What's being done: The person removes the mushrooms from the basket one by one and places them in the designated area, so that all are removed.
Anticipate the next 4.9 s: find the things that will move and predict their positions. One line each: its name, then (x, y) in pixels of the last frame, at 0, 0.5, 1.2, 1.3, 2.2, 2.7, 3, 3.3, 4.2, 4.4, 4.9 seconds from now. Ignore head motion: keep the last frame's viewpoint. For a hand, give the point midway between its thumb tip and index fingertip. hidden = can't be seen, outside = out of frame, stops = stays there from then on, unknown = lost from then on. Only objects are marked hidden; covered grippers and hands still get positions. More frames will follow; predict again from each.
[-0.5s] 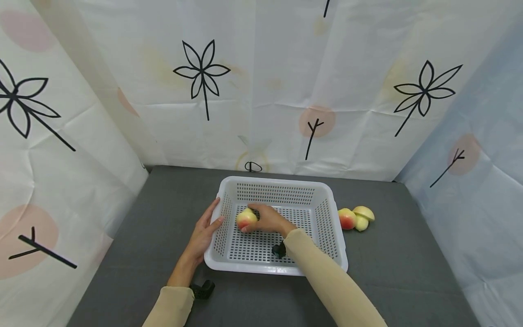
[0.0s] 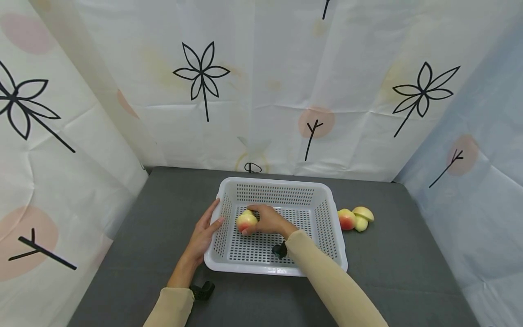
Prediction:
yellow toy mushroom with red-tinted cap: (247, 222) (248, 217) (258, 212) (261, 212) (292, 210) (313, 210) (325, 211) (340, 212) (373, 215) (381, 215) (389, 225)
right hand: (242, 222) (244, 217) (254, 212) (257, 212) (290, 209) (312, 209) (324, 210) (339, 211) (375, 212) (385, 212) (391, 222)

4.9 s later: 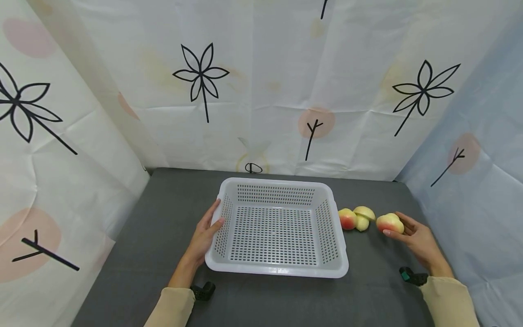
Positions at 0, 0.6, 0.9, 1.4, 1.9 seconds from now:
right hand: (392, 221) (384, 227) stops

